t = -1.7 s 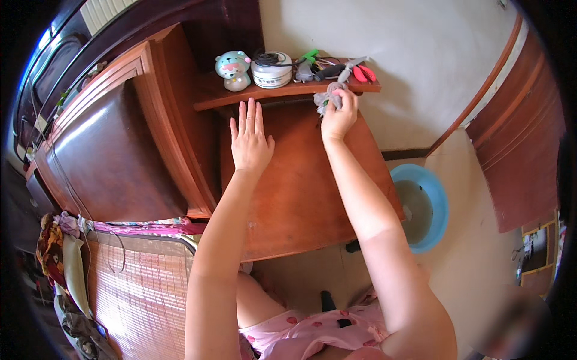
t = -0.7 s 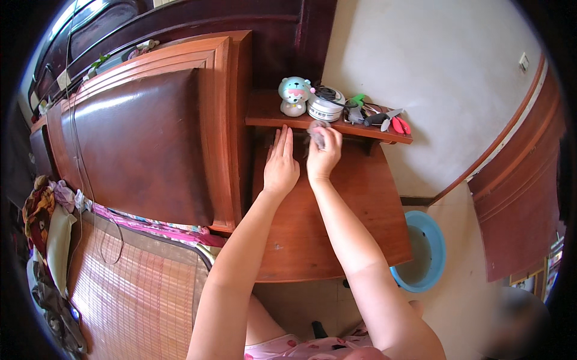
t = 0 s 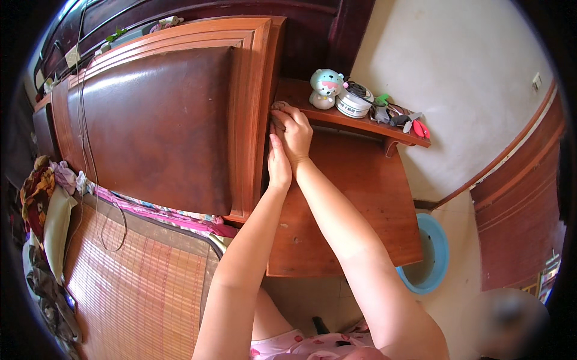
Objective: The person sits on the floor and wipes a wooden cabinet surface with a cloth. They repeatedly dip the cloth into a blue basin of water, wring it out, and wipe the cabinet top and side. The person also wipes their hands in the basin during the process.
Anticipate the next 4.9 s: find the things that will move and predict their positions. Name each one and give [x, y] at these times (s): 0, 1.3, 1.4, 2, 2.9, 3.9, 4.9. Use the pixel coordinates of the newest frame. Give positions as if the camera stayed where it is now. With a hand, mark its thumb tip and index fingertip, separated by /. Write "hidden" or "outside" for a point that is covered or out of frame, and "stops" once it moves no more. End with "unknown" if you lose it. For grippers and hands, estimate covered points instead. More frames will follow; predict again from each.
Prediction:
gray cleaning cloth: [278, 113] [293, 127] [292, 126] [292, 130] [304, 154] [294, 153] [324, 222]
left hand: [271, 134]/[276, 126] [300, 186]/[289, 166] [301, 186]/[289, 166] unknown
right hand: [278, 119]/[278, 112] [302, 139]/[294, 129] [300, 137]/[292, 127] [297, 139]/[289, 128] [310, 155]/[305, 144] [298, 153]/[295, 141] [331, 222]/[319, 223]

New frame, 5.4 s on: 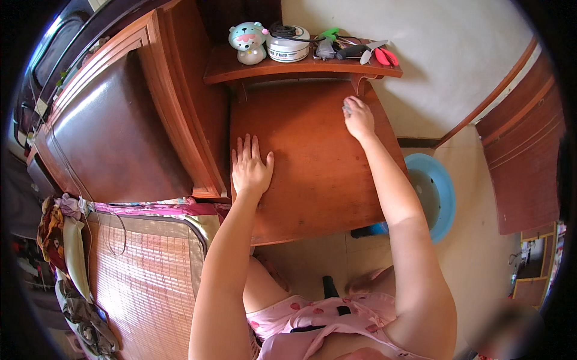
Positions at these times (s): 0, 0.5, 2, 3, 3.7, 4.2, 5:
gray cleaning cloth: [348, 109] [290, 149] [287, 163] [296, 145] hidden hidden hidden
right hand: [345, 109]/[347, 100] [294, 153]/[285, 148] [292, 164]/[281, 164] [295, 154]/[290, 143] [285, 141]/[280, 132] stops

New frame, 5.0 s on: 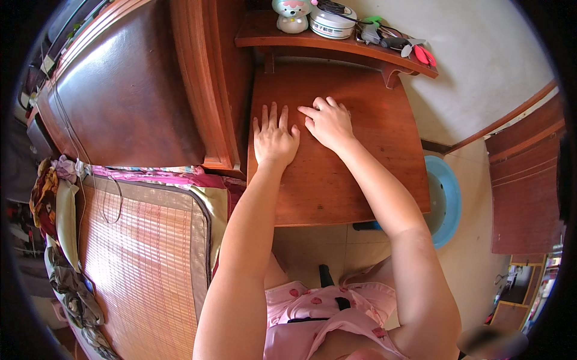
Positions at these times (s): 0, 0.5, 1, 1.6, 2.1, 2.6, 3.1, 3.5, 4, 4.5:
gray cleaning cloth: hidden hidden [319, 108] [324, 133] [330, 157] [343, 98] [336, 141] [360, 180] [381, 142] [354, 183]
right hand: [309, 119]/[304, 110] [311, 120]/[304, 112] [314, 105]/[319, 103] [297, 118]/[300, 116] [329, 168]/[325, 157] [343, 99]/[342, 93] [336, 148]/[332, 144] [355, 183]/[353, 176] [381, 143]/[382, 133] [352, 186]/[350, 177]

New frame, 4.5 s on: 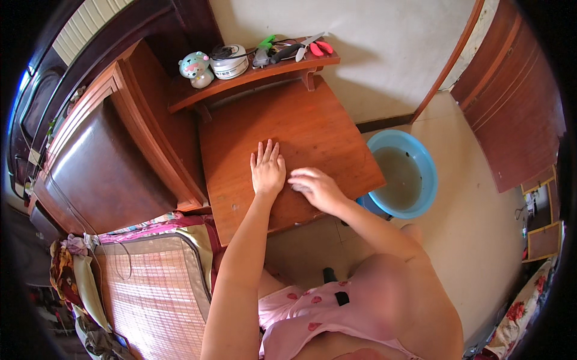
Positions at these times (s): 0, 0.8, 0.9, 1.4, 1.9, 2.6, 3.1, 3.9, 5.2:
gray cleaning cloth: [299, 185] [288, 197] [288, 198] [348, 175] [290, 190] [243, 201] [234, 185] [283, 221] [296, 220]
left hand: [279, 157]/[275, 143] [280, 155]/[276, 143] [279, 155]/[276, 144] [278, 155]/[278, 142] [273, 162]/[276, 148] [232, 220]/[217, 203] [219, 232]/[200, 214] [225, 227]/[208, 211] [248, 205]/[245, 195]
right hand: [299, 189]/[294, 182] [290, 201]/[288, 192] [290, 202]/[286, 194] [348, 176]/[347, 168] [294, 191]/[287, 183] [243, 203]/[236, 197] [235, 188]/[230, 182] [285, 225]/[276, 224] [290, 223]/[286, 219]

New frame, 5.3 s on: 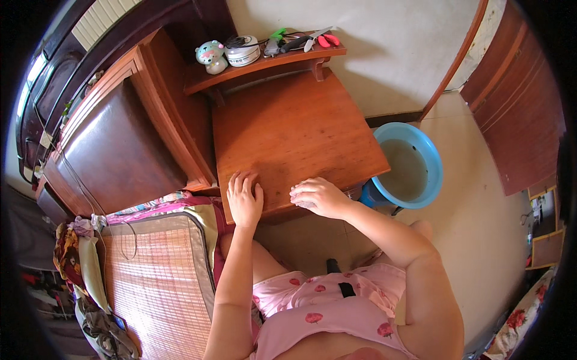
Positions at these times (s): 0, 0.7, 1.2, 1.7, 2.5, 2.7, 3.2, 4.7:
gray cleaning cloth: [306, 202] [374, 168] [386, 165] [415, 158] [421, 156] [418, 155] [393, 170] [399, 159]
left hand: [256, 185]/[254, 175] [293, 180]/[294, 168] [364, 188]/[368, 173] [406, 161]/[404, 155] [404, 161]/[405, 157] [401, 165]/[402, 160] [381, 172]/[381, 171] [381, 153]/[380, 154]
right hand: [300, 206]/[296, 201] [373, 161]/[365, 152] [400, 146]/[385, 139] [427, 148]/[415, 140] [430, 147]/[422, 142] [429, 146]/[419, 141] [409, 165]/[407, 159] [413, 158]/[417, 164]

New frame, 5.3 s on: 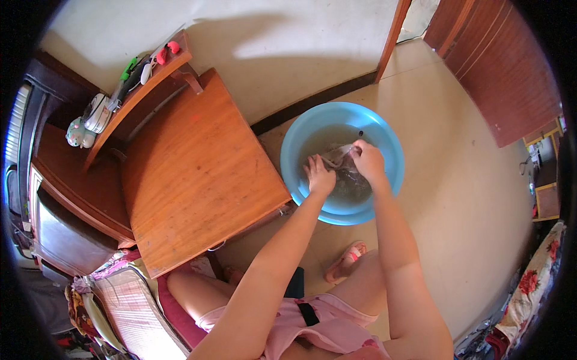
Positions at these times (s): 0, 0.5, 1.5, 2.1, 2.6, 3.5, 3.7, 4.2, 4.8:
gray cleaning cloth: [340, 156] [352, 157] [359, 172] [356, 166] [355, 159] [352, 153] [353, 154] [330, 163] [324, 167]
left hand: [331, 172]/[315, 155] [336, 190]/[328, 161] [302, 131]/[319, 117] [295, 136]/[323, 118] [286, 136]/[318, 113] [299, 144]/[299, 135] [329, 159]/[320, 136] [319, 156]/[313, 153] [318, 158]/[312, 157]
right hand: [353, 153]/[354, 150] [356, 151]/[354, 146] [354, 157]/[359, 147] [359, 147]/[354, 138] [350, 149]/[354, 147] [355, 143]/[353, 145] [357, 144]/[354, 148] [380, 140]/[381, 139] [401, 143]/[399, 144]

